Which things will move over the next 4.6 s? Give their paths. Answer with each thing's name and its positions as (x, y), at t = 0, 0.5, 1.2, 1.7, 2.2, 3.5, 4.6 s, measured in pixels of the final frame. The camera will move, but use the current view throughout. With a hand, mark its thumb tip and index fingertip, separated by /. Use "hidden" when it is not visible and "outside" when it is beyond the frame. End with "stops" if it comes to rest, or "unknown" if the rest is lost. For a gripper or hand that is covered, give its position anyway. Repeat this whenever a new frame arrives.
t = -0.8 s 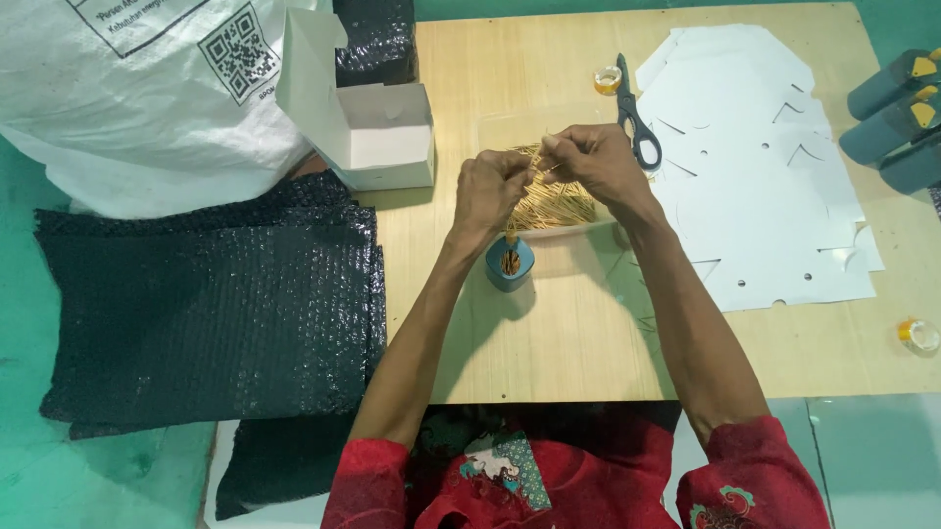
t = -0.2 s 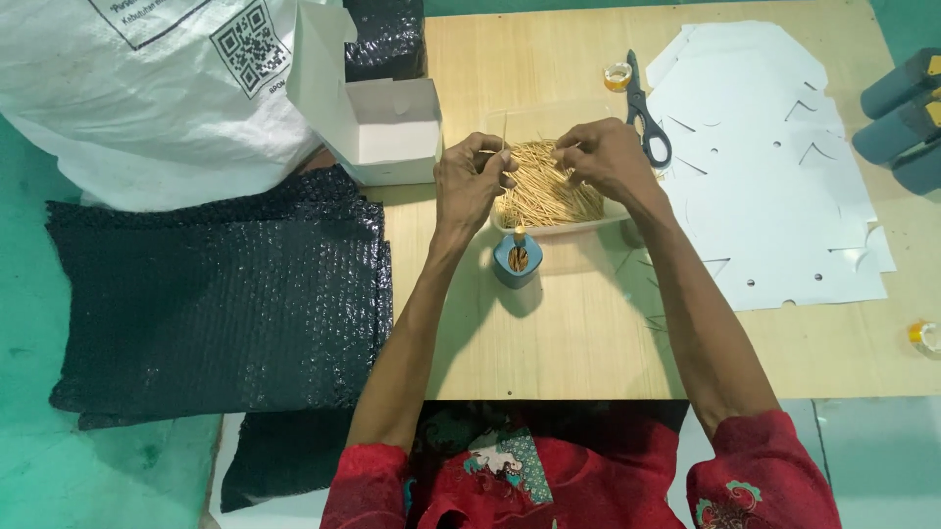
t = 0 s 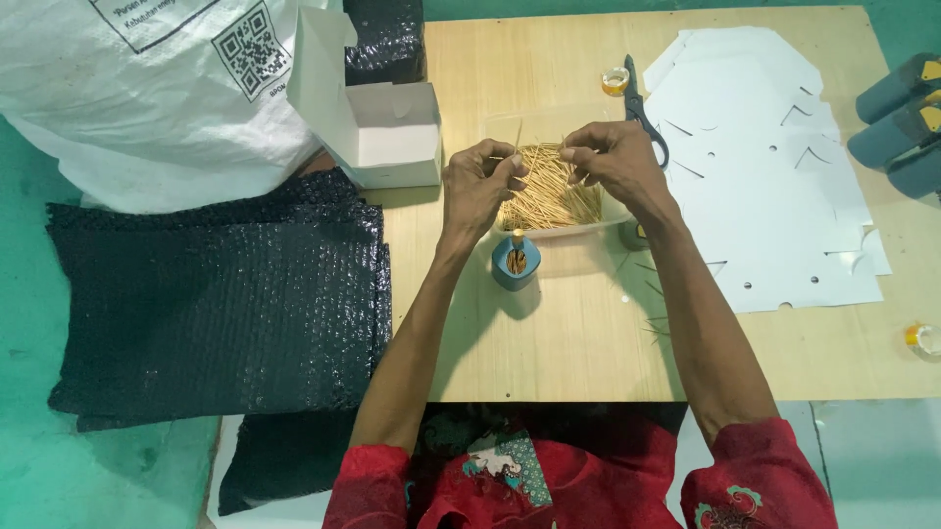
small bunch of toothpicks: (515, 151) (546, 155) (515, 151) (528, 151) (542, 153) (525, 147) (540, 148)
left hand: (519, 158)/(522, 155) (549, 164)/(548, 159) (517, 158)/(515, 150) (532, 162)/(530, 153) (546, 166)/(543, 157) (530, 158)/(526, 155) (542, 162)/(540, 157)
right hand: (563, 154)/(560, 147) (552, 143)/(553, 140) (557, 169)/(553, 163) (566, 155)/(567, 144) (561, 141)/(563, 135) (570, 152)/(564, 145) (546, 143)/(549, 142)

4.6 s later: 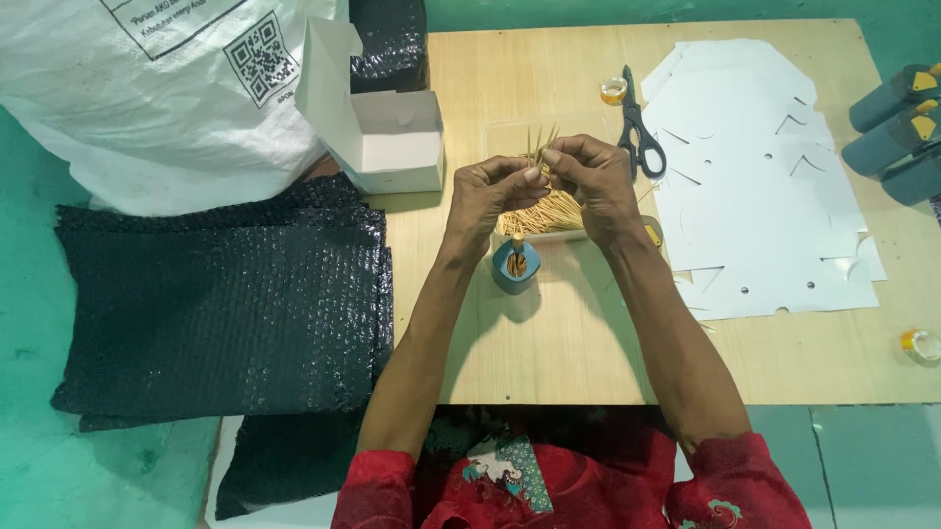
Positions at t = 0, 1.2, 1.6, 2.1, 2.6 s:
small bunch of toothpicks: (537, 156) (516, 267) stops
left hand: (539, 170)/(537, 165) (511, 210)/(515, 205) (501, 207)/(507, 210) (496, 209)/(504, 220) (507, 213)/(514, 225)
right hand: (543, 151)/(545, 150) (513, 260)/(511, 254) (530, 273)/(513, 260) (519, 281)/(511, 246) (516, 298)/(508, 258)

